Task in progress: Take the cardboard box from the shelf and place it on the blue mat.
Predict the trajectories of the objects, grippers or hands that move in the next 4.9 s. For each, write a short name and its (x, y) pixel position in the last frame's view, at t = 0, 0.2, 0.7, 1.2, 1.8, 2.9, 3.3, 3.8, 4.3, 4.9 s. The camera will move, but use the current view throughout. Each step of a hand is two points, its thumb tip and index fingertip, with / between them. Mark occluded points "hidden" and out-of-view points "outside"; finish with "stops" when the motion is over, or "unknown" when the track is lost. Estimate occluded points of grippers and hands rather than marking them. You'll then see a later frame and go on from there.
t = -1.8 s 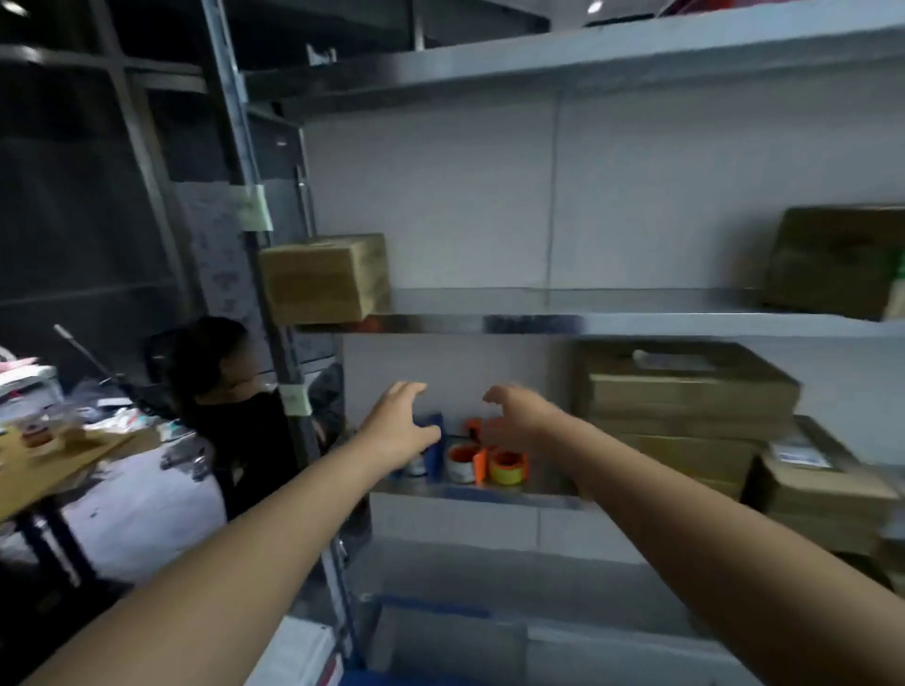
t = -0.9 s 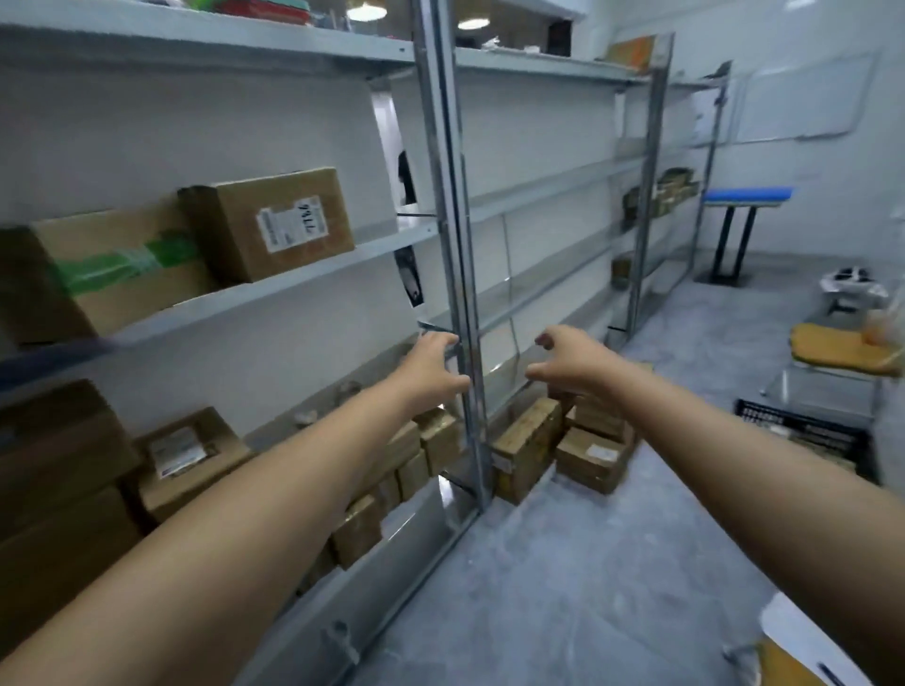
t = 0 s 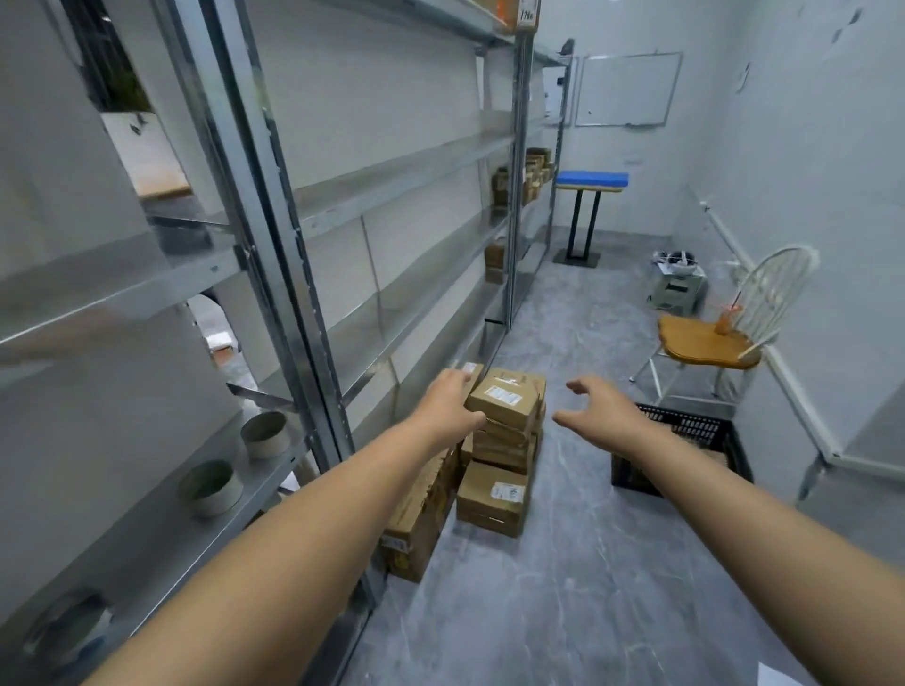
cardboard box with orange-cornered shipping label: (505, 402) (505, 402) (505, 402) (505, 402) (508, 398) (424, 408) outside outside hidden hidden
left hand: (486, 413)/(471, 368) (499, 381)/(487, 350) (519, 342)/(504, 325) (504, 338)/(495, 331) (491, 392)/(479, 391) (421, 441)/(400, 451) outside unknown
right hand: (552, 412)/(568, 384) (547, 381)/(560, 359) (554, 338)/(564, 329) (541, 344)/(550, 340) (523, 401)/(531, 410) (420, 380)/(414, 387) (352, 630)/(319, 632) outside unknown

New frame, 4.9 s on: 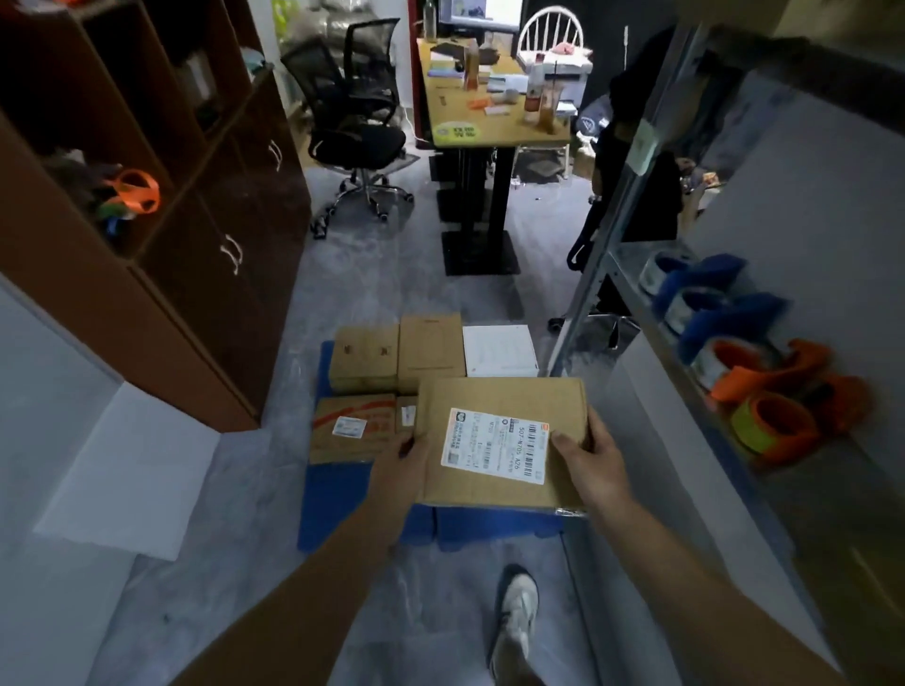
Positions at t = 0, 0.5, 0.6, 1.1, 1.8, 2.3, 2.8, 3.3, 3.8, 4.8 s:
cardboard box with orange-cornered shipping label: (502, 443) (515, 374) (513, 383) (510, 408) (498, 402) (505, 345) hidden hidden hidden hidden
left hand: (429, 434)/(427, 429) (467, 370)/(465, 373) (470, 377)/(468, 378) (484, 408)/(478, 406) (476, 394)/(470, 389) (473, 260)/(464, 243) (465, 26)/outside (510, 20)/outside outside unknown
right hand: (558, 431)/(582, 396) (541, 375)/(552, 364) (539, 386)/(546, 372) (532, 405)/(539, 397) (512, 411)/(520, 397) (485, 268)/(484, 255) (490, 34)/outside (538, 30)/outside outside unknown

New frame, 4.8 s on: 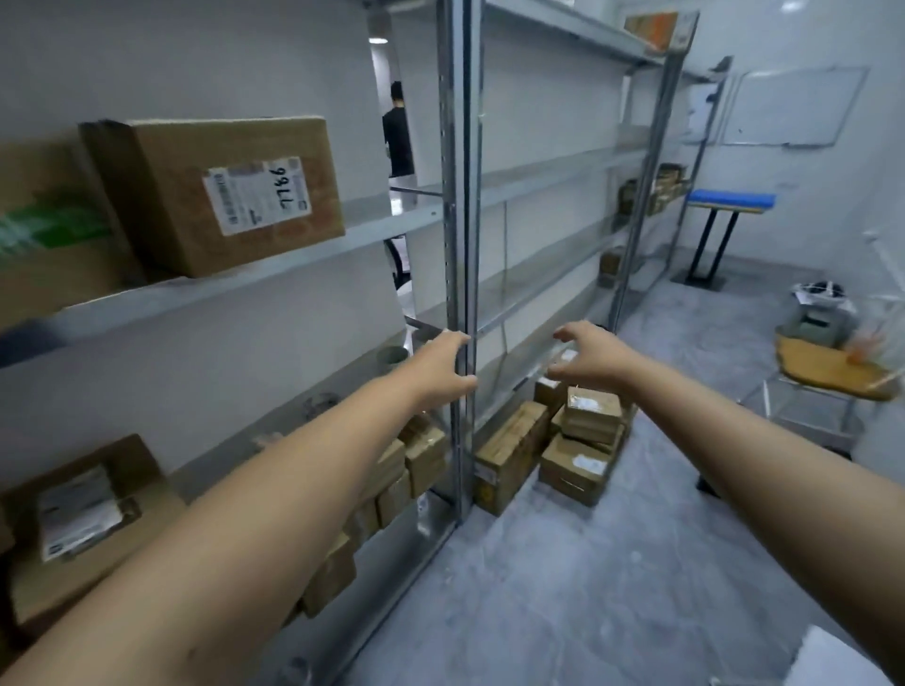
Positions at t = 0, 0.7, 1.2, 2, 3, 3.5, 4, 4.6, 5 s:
cardboard box with black handwriting and torn label: (593, 414) (593, 414) (593, 414) (593, 414) (594, 398) (559, 342) (524, 360) (520, 471) outside
left hand: (479, 379)/(469, 335) (575, 330)/(583, 312) (633, 311)/(634, 291) (605, 324)/(602, 316) (579, 389)/(571, 386) (542, 342)/(536, 336) (525, 378)/(517, 370) (566, 511)/(566, 521) outside
right hand: (543, 372)/(554, 332) (629, 326)/(649, 305) (662, 308)/(675, 296) (635, 324)/(645, 322) (609, 387)/(616, 394) (586, 329)/(586, 337) (547, 339)/(538, 341) (517, 424)/(483, 416) outside

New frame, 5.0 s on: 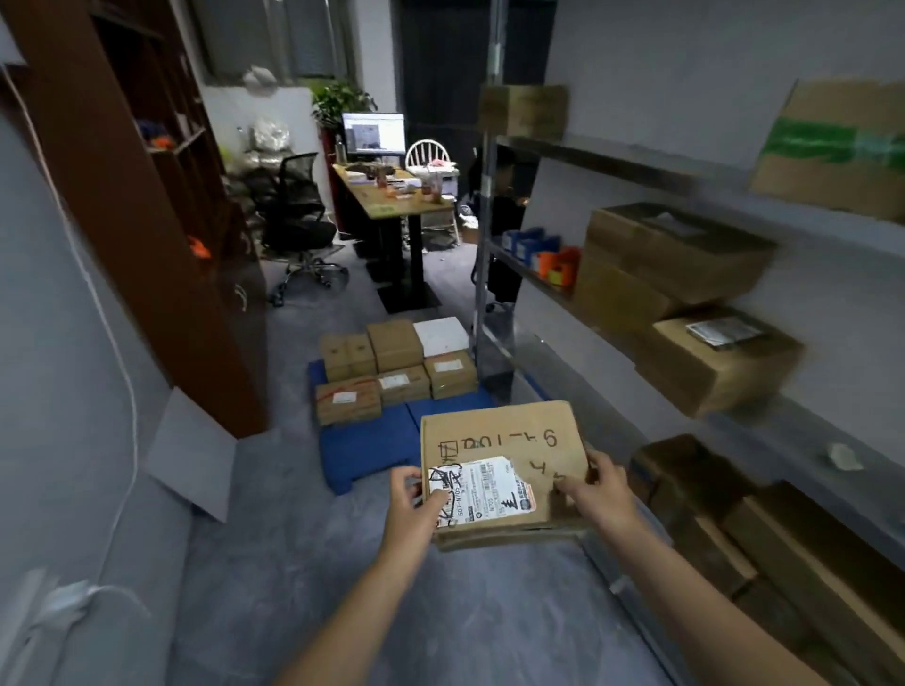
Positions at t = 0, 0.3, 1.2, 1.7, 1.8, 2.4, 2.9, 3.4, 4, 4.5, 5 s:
cardboard box with black handwriting and torn label: (505, 471) (417, 416) (368, 345) (367, 388) (367, 393) (365, 393) hidden hidden hidden hidden hidden
left hand: (444, 493)/(430, 476) (366, 437)/(354, 424) (342, 355)/(335, 353) (346, 399)/(340, 395) (348, 404)/(341, 400) (359, 395)/(355, 388) (405, 242)/(405, 234) (445, 165)/(453, 149) (572, 210)/(608, 180) (860, 535)/outside outside
right hand: (555, 477)/(579, 451) (458, 416)/(473, 398) (393, 345)/(396, 338) (387, 387)/(389, 381) (387, 391)/(389, 387) (391, 385)/(396, 381) (433, 248)/(440, 243) (451, 166)/(467, 156) (569, 216)/(615, 201) outside unknown

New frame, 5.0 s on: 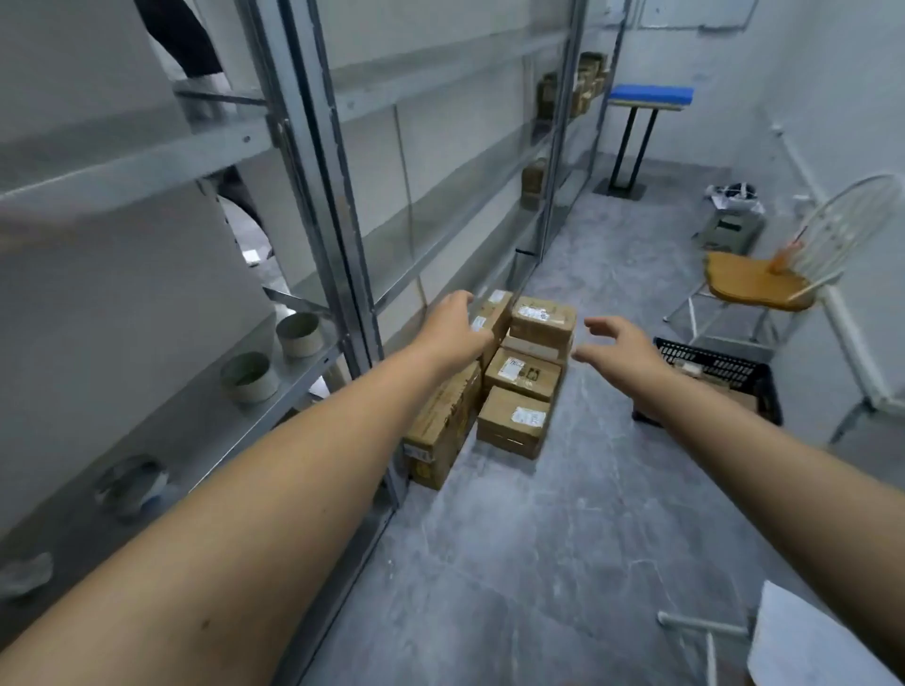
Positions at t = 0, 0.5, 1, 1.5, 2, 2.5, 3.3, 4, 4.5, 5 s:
cardboard box with 7786 label near its edge: (513, 421) (513, 421) (513, 421) (513, 421) (518, 417) (523, 351) (519, 260) outside hidden hidden
left hand: (488, 328)/(470, 290) (558, 265)/(554, 247) (539, 266)/(532, 255) (511, 356)/(502, 353) (499, 397)/(488, 406) (494, 338)/(490, 344) (487, 277)/(474, 278) outside unknown
right hand: (573, 349)/(583, 318) (587, 263)/(594, 247) (558, 263)/(565, 255) (535, 352)/(545, 350) (529, 420)/(537, 424) (539, 352)/(553, 351) (533, 257)/(530, 253) (417, 660)/(336, 636) outside unknown

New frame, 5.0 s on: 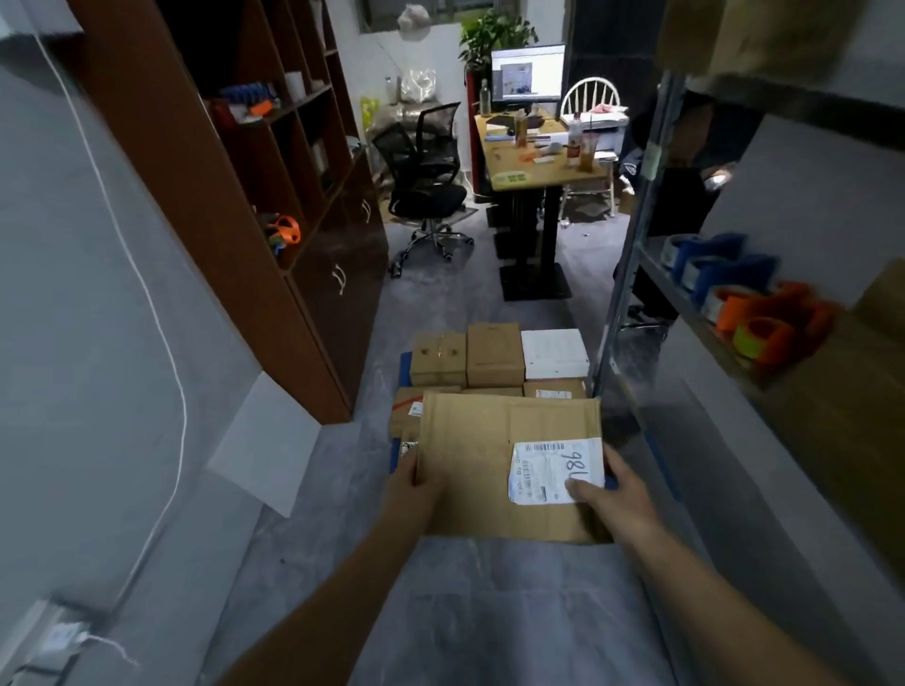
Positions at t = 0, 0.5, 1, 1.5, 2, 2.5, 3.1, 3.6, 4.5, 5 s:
cardboard box with 7786 label near its edge: (511, 467) (485, 354) (504, 398) (502, 408) (502, 378) (502, 378) hidden hidden hidden hidden
left hand: (439, 476)/(431, 453) (460, 385)/(444, 383) (476, 436)/(473, 433) (475, 439)/(466, 436) (493, 408)/(484, 402) (497, 205)/(488, 196) (531, 71)/(534, 44) (702, 114)/(747, 68) unknown
right hand: (568, 483)/(583, 440) (529, 392)/(538, 375) (540, 435)/(545, 424) (533, 447)/(529, 429) (529, 411)/(523, 402) (538, 199)/(543, 185) (570, 68)/(593, 44) (784, 93)/(867, 44) unknown

